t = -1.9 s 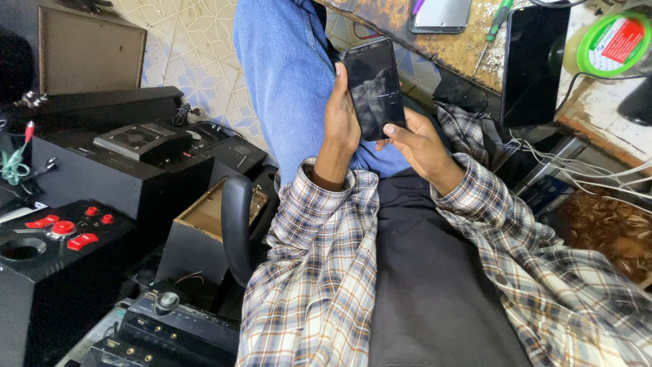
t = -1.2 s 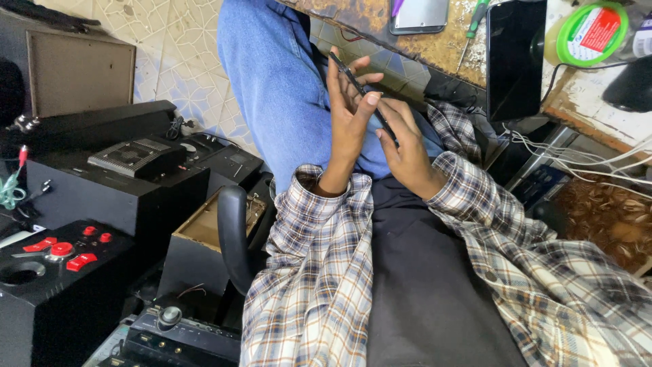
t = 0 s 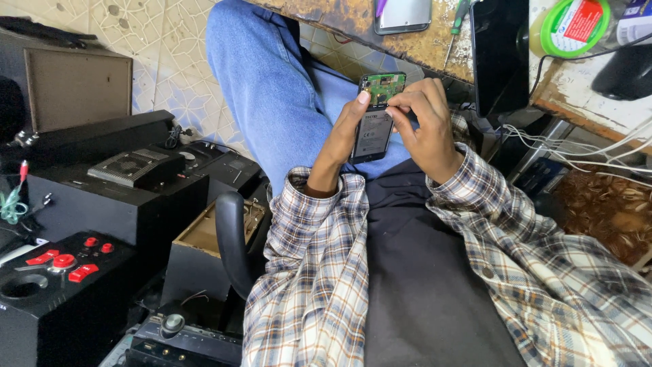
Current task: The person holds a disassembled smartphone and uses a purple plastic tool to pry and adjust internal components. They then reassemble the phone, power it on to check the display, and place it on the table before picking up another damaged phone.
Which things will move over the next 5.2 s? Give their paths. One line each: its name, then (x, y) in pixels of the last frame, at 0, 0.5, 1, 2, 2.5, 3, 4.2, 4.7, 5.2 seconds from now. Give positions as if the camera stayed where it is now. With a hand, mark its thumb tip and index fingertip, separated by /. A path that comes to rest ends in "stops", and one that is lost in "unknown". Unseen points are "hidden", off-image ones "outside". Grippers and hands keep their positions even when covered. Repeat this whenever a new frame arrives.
right hand: (389, 104)/(390, 99) (388, 106)/(392, 101) (388, 107)/(393, 102) (385, 109)/(385, 99) (383, 114)/(384, 107) (386, 112)/(388, 102) (381, 123)/(371, 104) (381, 124)/(367, 113) (380, 125)/(368, 116)

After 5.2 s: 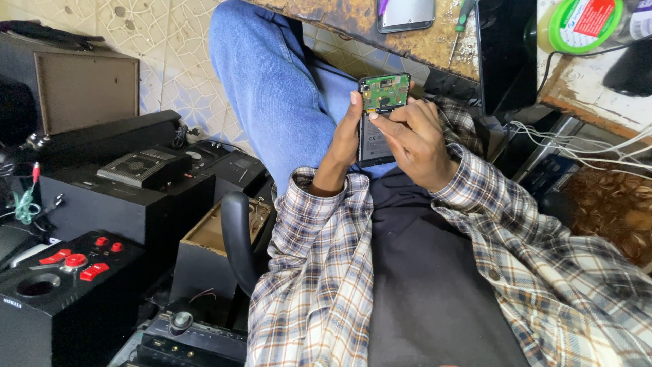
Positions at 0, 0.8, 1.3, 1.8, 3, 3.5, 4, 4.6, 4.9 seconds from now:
black smartphone with exposed circuit board: (382, 119) (379, 115) (350, 106) (341, 103) (341, 110) (336, 108) (335, 146) (341, 170) (347, 170)
purple plastic brush tool: (383, 7) (383, 7) (383, 7) hidden (398, 87) (389, 99) (403, 125) (415, 138) (413, 138)
left hand: (371, 93)/(397, 99) (376, 93)/(384, 96) (341, 88)/(372, 83) (330, 91)/(353, 72) (334, 101)/(341, 74) (328, 103)/(338, 73) (318, 145)/(372, 121) (321, 173)/(377, 136) (329, 180)/(361, 136)
right hand: (385, 125)/(373, 117) (382, 117)/(368, 112) (371, 25)/outside unknown

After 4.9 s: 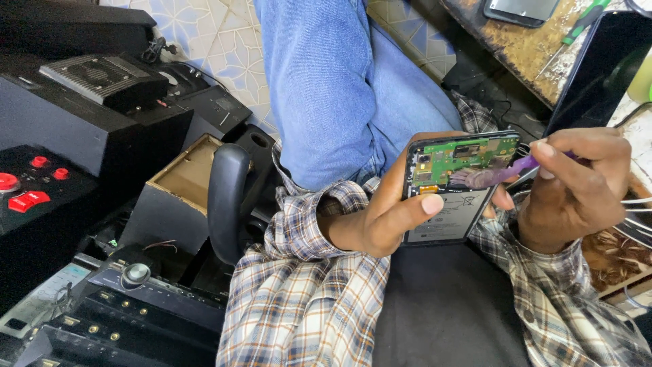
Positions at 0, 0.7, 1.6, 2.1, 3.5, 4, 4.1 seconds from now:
black smartphone with exposed circuit board: (455, 188) (453, 184) (417, 160) (434, 155) (449, 166) (455, 173) (452, 175)
purple plastic brush tool: (524, 165) (524, 159) (501, 64) outside stops
left hand: (440, 198)/(476, 148) (437, 195)/(470, 141) (408, 154)/(425, 127) (419, 175)/(430, 116) (431, 192)/(460, 140) (426, 195)/(468, 151) (417, 199)/(467, 148)

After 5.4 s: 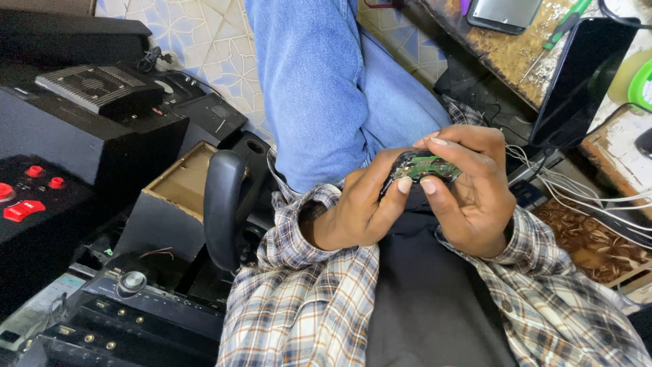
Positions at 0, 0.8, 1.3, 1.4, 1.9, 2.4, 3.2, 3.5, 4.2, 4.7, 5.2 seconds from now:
black smartphone with exposed circuit board: (420, 176) (419, 173) (429, 168) (428, 168) (424, 175) (421, 168) (420, 156) (422, 157) (426, 161) (418, 157) (406, 149)
left hand: (405, 184)/(419, 151) (406, 173)/(420, 156) (409, 173)/(428, 141) (409, 174)/(429, 142) (415, 185)/(432, 154) (410, 171)/(422, 148) (401, 160)/(415, 122) (406, 167)/(415, 124) (409, 171)/(419, 134) (413, 161)/(415, 128) (399, 149)/(396, 115)
right hand: (432, 178)/(434, 145) (430, 177)/(439, 149) (438, 165)/(446, 137) (438, 165)/(445, 137) (438, 175)/(448, 157) (439, 169)/(444, 143) (442, 154)/(463, 103) (442, 154)/(462, 106) (437, 158)/(436, 125) (431, 157)/(433, 107) (430, 146)/(430, 99)

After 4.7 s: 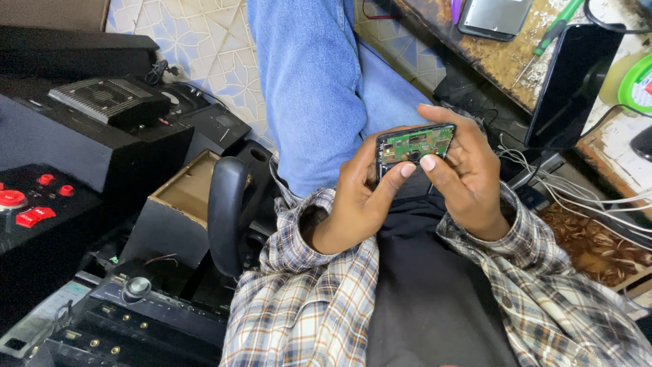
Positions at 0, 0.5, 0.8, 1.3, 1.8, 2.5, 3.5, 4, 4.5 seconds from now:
black smartphone with exposed circuit board: (414, 158) (403, 151) (398, 137) (415, 150) (386, 128) (388, 119) (390, 166) (389, 139) (393, 129)
left hand: (409, 161)/(410, 130) (396, 151)/(392, 118) (382, 148)/(385, 100) (401, 125)/(411, 114) (391, 102)/(391, 99) (411, 96)/(408, 95) (382, 196)/(393, 174) (397, 145)/(402, 137) (408, 111)/(411, 114)
right hand: (427, 157)/(427, 110) (426, 147)/(425, 103) (429, 135)/(412, 135) (441, 135)/(392, 180) (401, 131)/(373, 142) (403, 117)/(382, 116) (406, 200)/(410, 164) (420, 170)/(397, 145) (427, 146)/(391, 130)

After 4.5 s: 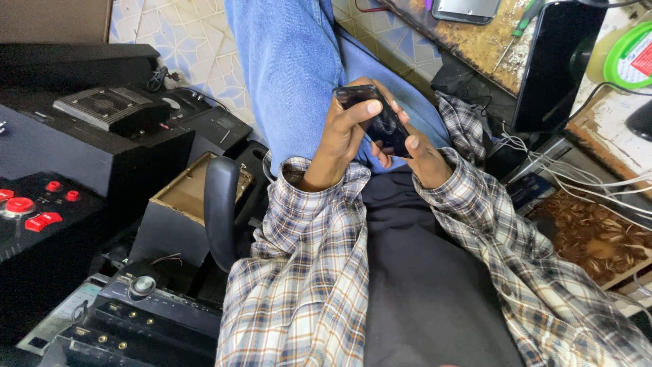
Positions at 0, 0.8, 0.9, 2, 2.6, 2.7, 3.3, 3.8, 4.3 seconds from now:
black smartphone with exposed circuit board: (374, 121) (385, 104) stops
left hand: (382, 102)/(388, 105) (395, 73)/(397, 84) (394, 73)/(398, 85) (394, 71)/(399, 85) (393, 70)/(400, 85) (393, 69)/(399, 86) (396, 73)/(405, 85) (377, 62)/(403, 81) (377, 61)/(404, 80)
right hand: (411, 137)/(377, 122) (418, 115)/(374, 130) stops

